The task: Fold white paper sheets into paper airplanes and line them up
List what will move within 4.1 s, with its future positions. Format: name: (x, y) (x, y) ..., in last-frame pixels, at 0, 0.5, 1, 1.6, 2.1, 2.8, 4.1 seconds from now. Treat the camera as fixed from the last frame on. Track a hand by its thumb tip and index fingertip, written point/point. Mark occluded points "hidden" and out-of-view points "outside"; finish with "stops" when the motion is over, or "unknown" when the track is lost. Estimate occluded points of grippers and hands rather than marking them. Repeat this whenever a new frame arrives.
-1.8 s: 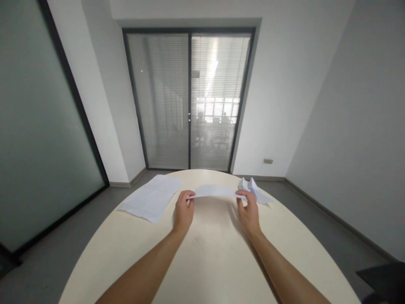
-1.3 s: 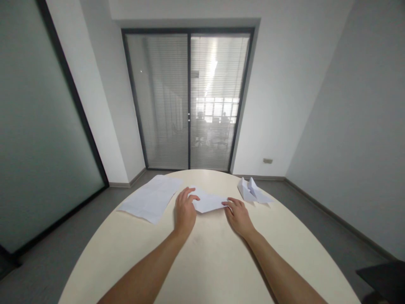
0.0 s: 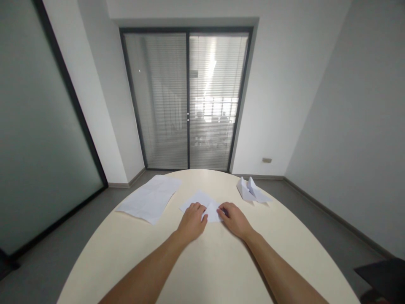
left hand: (206, 215)/(207, 211) (209, 218)/(211, 209) (210, 218)/(211, 207) (213, 221)/(212, 209) (213, 217)/(211, 214) (207, 215)/(210, 213) (202, 212)/(207, 210)
right hand: (219, 210)/(218, 212) (217, 216)/(212, 208) (217, 214)/(209, 210) (216, 218)/(211, 208) (220, 216)/(210, 208) (218, 214)/(213, 211) (215, 220)/(211, 219)

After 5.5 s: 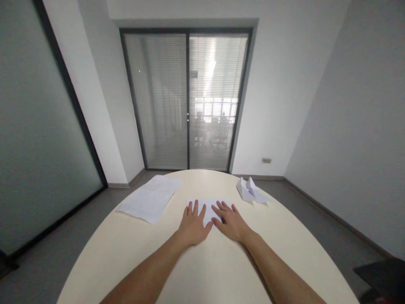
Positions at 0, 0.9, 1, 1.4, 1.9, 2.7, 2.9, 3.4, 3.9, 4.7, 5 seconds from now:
white creased origami paper: (209, 210) (213, 217) (213, 220) (213, 218) (212, 218) (211, 220) (210, 219) (210, 215) (209, 211) stops
left hand: (212, 222)/(205, 205) (209, 221)/(209, 214) (208, 220)/(207, 215) (206, 219)/(207, 202) (206, 219)/(206, 199) (203, 216)/(208, 212) (204, 215)/(209, 216) (208, 217)/(210, 216) (213, 225)/(213, 210) stops
right hand: (214, 220)/(212, 206) (218, 215)/(219, 203) (217, 216)/(217, 204) (217, 216)/(217, 203) (218, 217)/(214, 203) (219, 217)/(210, 209) (217, 217)/(212, 214) (215, 217)/(210, 216) (215, 215)/(209, 210) (213, 217)/(215, 205) (214, 215)/(216, 204)

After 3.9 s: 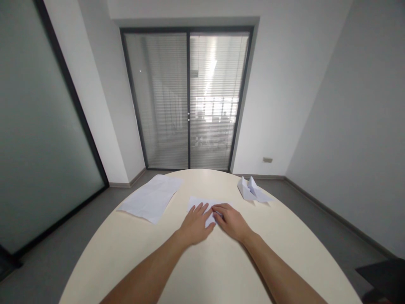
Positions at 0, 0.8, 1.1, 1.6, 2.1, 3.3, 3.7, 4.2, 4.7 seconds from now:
white creased origami paper: (209, 210) (211, 210) (211, 210) (208, 203) (207, 201) (205, 201) (206, 201) stops
left hand: (214, 224)/(213, 208) (216, 226)/(211, 207) (215, 226)/(211, 208) (212, 220)/(210, 208) (210, 214)/(211, 211) (204, 208)/(204, 211) (202, 207)/(202, 211) (202, 206)/(203, 211) (206, 216)/(207, 210)
right hand: (215, 214)/(209, 209) (214, 215)/(216, 204) (215, 213)/(217, 203) (213, 216)/(211, 206) (213, 216)/(209, 209) (216, 211)/(211, 208) (221, 207)/(217, 198) (223, 211)/(215, 206) (224, 215)/(212, 211)

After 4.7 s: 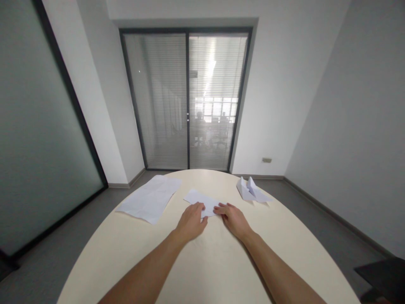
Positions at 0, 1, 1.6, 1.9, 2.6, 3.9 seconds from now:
left hand: (205, 216)/(206, 210) (209, 220)/(210, 208) (210, 216)/(210, 209) (211, 215)/(210, 210) (196, 209)/(204, 204) (209, 218)/(206, 206)
right hand: (223, 215)/(211, 211) (212, 214)/(217, 202) (212, 226)/(206, 208) (213, 217)/(206, 209) (215, 209)/(210, 207) (213, 218)/(209, 207)

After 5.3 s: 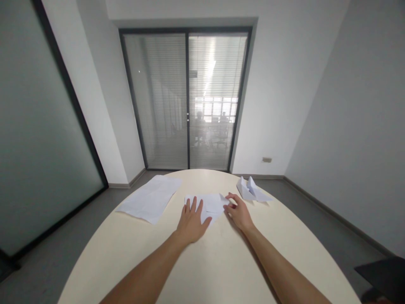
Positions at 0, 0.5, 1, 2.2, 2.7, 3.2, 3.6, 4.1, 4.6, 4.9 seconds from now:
white creased origami paper: (210, 205) (207, 204) (210, 201) (210, 197) (209, 196) (210, 197) (209, 202) stops
left hand: (210, 218)/(201, 201) (190, 205)/(184, 192) (191, 201)/(187, 192) (192, 195)/(188, 189) (192, 196)/(191, 190) (190, 200)/(193, 200) (191, 211)/(197, 208) (208, 218)/(211, 208) (211, 220)/(210, 206) (211, 219)/(208, 205)
right hand: (224, 205)/(227, 198) (225, 200)/(229, 202) (230, 196)/(230, 195) (231, 196)/(230, 192) (229, 197)/(229, 191) (231, 199)/(229, 199) (233, 208)/(227, 205) (222, 209)/(216, 203) (215, 216)/(217, 202) (218, 212)/(221, 201)

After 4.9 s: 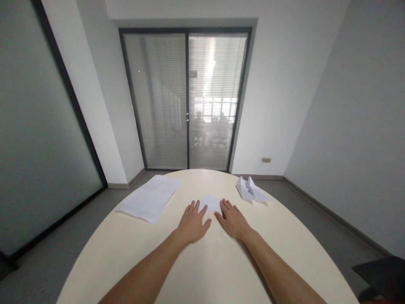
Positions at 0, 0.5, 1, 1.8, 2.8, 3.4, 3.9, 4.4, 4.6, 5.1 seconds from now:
white creased origami paper: (210, 203) (208, 205) (208, 207) (209, 208) (209, 207) (207, 205) (206, 210) (209, 210) (209, 209) (212, 215)
left hand: (210, 220)/(207, 206) (208, 220)/(212, 209) (206, 217)/(209, 208) (206, 212)/(210, 209) (197, 208)/(206, 198) (196, 199)/(200, 191) (193, 206)/(199, 193) (194, 204)/(201, 203) (197, 205)/(201, 203) (210, 218)/(213, 207)
right hand: (216, 213)/(220, 202) (214, 218)/(211, 206) (215, 218)/(210, 207) (215, 217)/(210, 207) (220, 211)/(213, 198) (217, 212)/(217, 191) (221, 213)/(211, 202) stops

